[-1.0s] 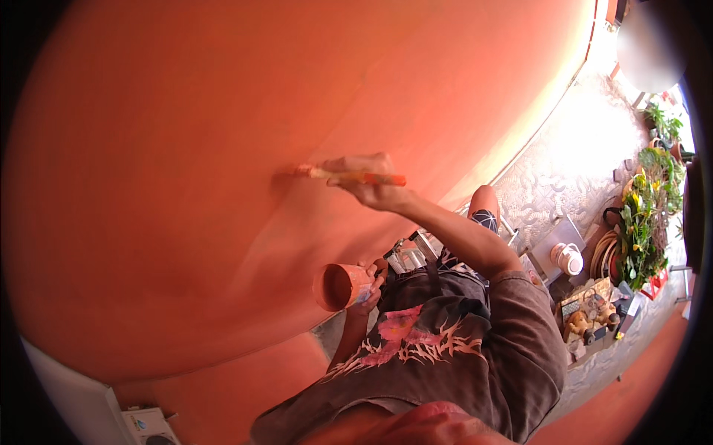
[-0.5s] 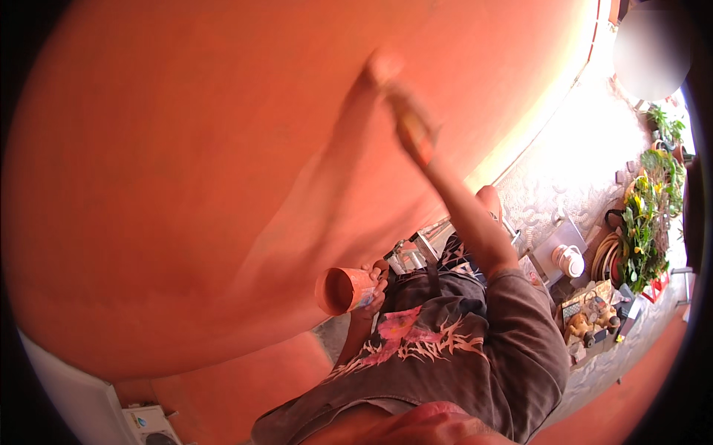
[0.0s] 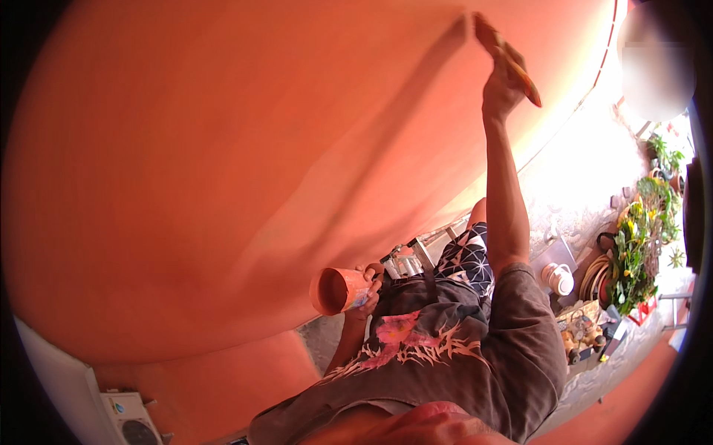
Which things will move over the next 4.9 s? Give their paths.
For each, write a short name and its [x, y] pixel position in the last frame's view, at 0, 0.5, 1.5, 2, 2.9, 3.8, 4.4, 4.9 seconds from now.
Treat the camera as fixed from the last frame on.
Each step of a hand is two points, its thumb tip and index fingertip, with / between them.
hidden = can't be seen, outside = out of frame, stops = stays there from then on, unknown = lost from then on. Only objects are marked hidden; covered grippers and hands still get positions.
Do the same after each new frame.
wooden-handled paintbrush: [505, 58] [375, 134] [499, 45] [438, 84] [516, 19] [541, 6] [328, 172] [366, 150]
small paint cup: hidden [341, 285] [348, 250] [361, 235] hidden hidden [334, 280] [329, 301]
right hand: [491, 54]/[490, 46] [374, 144]/[361, 132] [489, 43]/[483, 38] [432, 90]/[428, 76] [509, 14]/[506, 10] [534, 9]/outside [335, 168]/[326, 163] [357, 149]/[352, 138]

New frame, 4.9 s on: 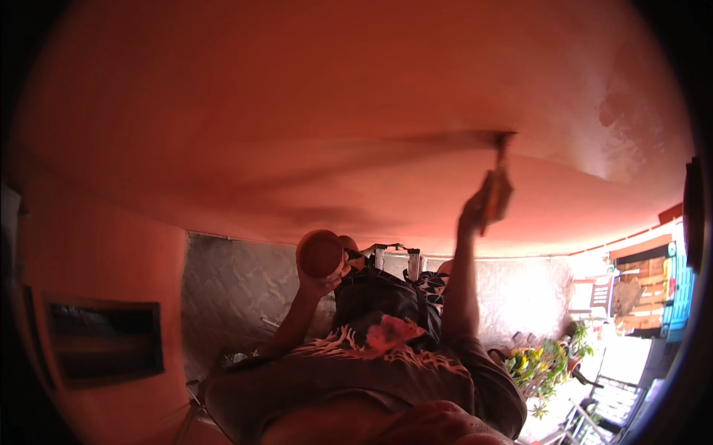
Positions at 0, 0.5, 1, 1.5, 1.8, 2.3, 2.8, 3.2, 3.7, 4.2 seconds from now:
wooden-handled paintbrush: [498, 184] [340, 190] [394, 191] [424, 200] [409, 197] [424, 187] [407, 188] [413, 187] [424, 203] [446, 211]
small paint cup: [321, 256] [315, 260] [328, 250] [341, 241] [340, 235] [362, 217] [360, 222] [364, 221] [357, 227] [382, 236]
left hand: [301, 251]/[337, 244] [293, 260]/[324, 248] [309, 250]/[340, 240] [313, 242]/[351, 234] [317, 232]/[354, 227] [335, 219]/[363, 213] [344, 210]/[372, 207] [350, 211]/[378, 211] [343, 227]/[374, 226] [362, 230]/[396, 230]
right hand: [490, 176]/[499, 169] [332, 195]/[335, 182] [402, 186]/[396, 183] [436, 196]/[428, 192] [424, 194]/[416, 192] [431, 188]/[421, 180] [419, 182]/[408, 179] [426, 184]/[417, 182] [440, 200]/[429, 192] [463, 209]/[450, 199]

